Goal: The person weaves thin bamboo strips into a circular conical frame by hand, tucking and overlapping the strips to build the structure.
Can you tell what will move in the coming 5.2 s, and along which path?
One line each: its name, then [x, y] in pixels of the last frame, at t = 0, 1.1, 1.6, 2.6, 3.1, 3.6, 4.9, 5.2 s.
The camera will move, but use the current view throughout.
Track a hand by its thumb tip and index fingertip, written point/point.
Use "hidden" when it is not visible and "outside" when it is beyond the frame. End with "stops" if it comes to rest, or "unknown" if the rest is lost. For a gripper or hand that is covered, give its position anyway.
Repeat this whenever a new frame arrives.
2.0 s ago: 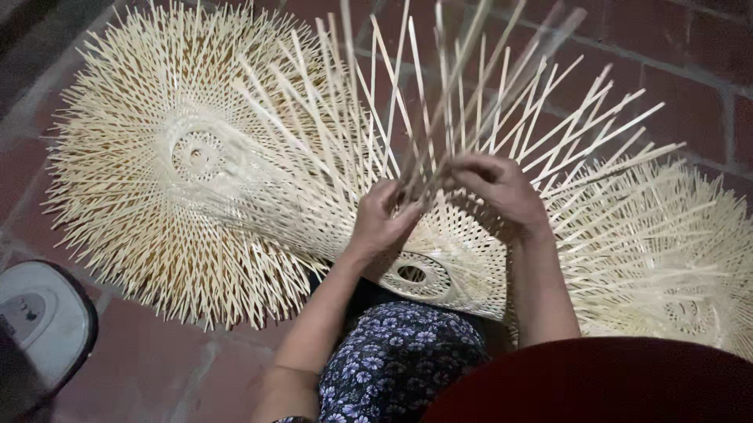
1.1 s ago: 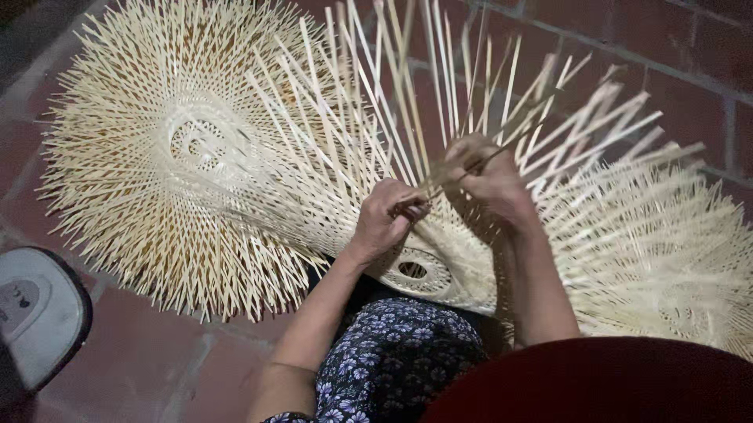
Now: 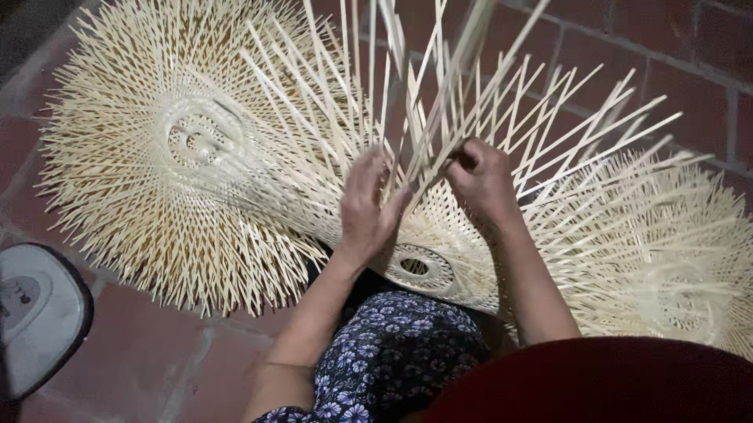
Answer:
left hand: [417, 190]/[392, 157] [424, 205]/[401, 163] [424, 208]/[421, 191] [428, 204]/[426, 197] [437, 206]/[430, 183] [424, 213]/[420, 192] [424, 203]/[423, 199] [424, 207]/[419, 204]
right hand: [446, 161]/[445, 163] [460, 156]/[446, 151] [445, 159]/[455, 154] [443, 183]/[442, 176] [504, 187]/[473, 193] [440, 162]/[446, 144] [436, 164]/[436, 146] [434, 167]/[450, 160]

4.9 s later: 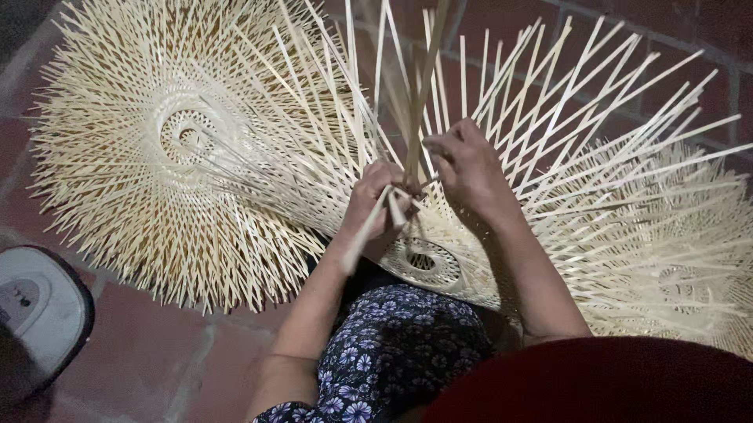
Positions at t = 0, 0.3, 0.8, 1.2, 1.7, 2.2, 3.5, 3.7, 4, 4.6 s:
left hand: [420, 195]/[418, 191] [420, 199]/[415, 197] [429, 204]/[423, 191] [417, 194]/[413, 185] [400, 177]/[401, 177] [425, 199]/[421, 192] [419, 193]/[416, 182] [411, 180]/[409, 177] [411, 169]/[409, 166] [418, 175]/[415, 155]
right hand: [430, 156]/[430, 138] [428, 159]/[444, 151] [418, 183]/[424, 163] [412, 185]/[415, 171] [415, 177]/[414, 166] [409, 180]/[405, 153] [408, 184]/[412, 177] [422, 180]/[423, 176] [441, 184]/[434, 178] [450, 167]/[439, 161]

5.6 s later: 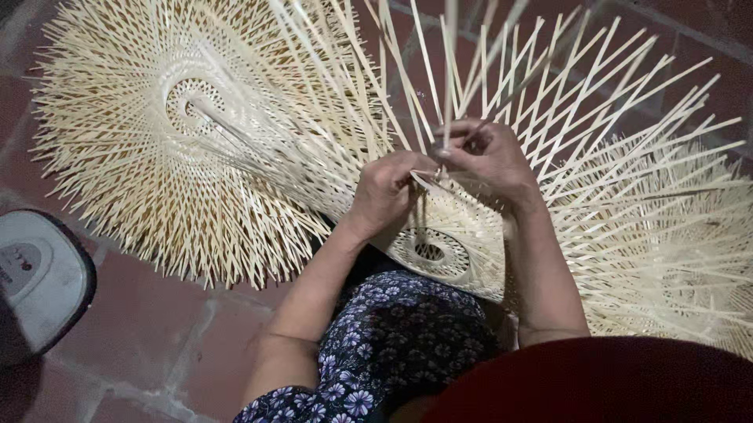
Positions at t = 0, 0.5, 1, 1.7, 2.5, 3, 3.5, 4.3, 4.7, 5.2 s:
left hand: [429, 165]/[435, 169] [431, 163]/[430, 167] [428, 170]/[428, 172] [432, 168]/[437, 171] [426, 169]/[416, 163] [422, 165]/[414, 159] [418, 160]/[412, 144] [395, 136]/[381, 101] [395, 132]/[364, 86] [419, 143]/[419, 131]
right hand: [441, 155]/[439, 143] [443, 153]/[443, 140] [439, 141]/[442, 132] [420, 159]/[424, 132] [444, 152]/[446, 148] [453, 144]/[443, 142] [433, 156]/[430, 149] [451, 151]/[444, 150] [446, 156]/[447, 156] [438, 151]/[430, 143]

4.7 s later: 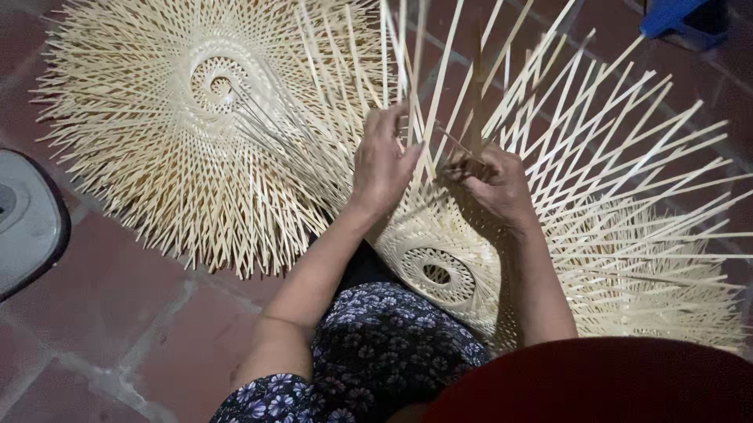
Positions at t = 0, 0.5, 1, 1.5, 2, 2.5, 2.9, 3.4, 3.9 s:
left hand: [423, 145]/[405, 96] [444, 159]/[445, 148] [437, 156]/[436, 148] [440, 160]/[439, 124] [442, 166]/[444, 133] [430, 171]/[421, 135] [435, 173]/[440, 161] [447, 177]/[454, 166] [453, 184]/[458, 173]
right hand: [465, 176]/[466, 176] [460, 169]/[454, 161] [456, 164]/[457, 155] [459, 168]/[460, 161] [469, 169]/[467, 165] [465, 183]/[461, 179] [456, 159]/[455, 152] [468, 155]/[468, 147] [498, 148]/[498, 144]

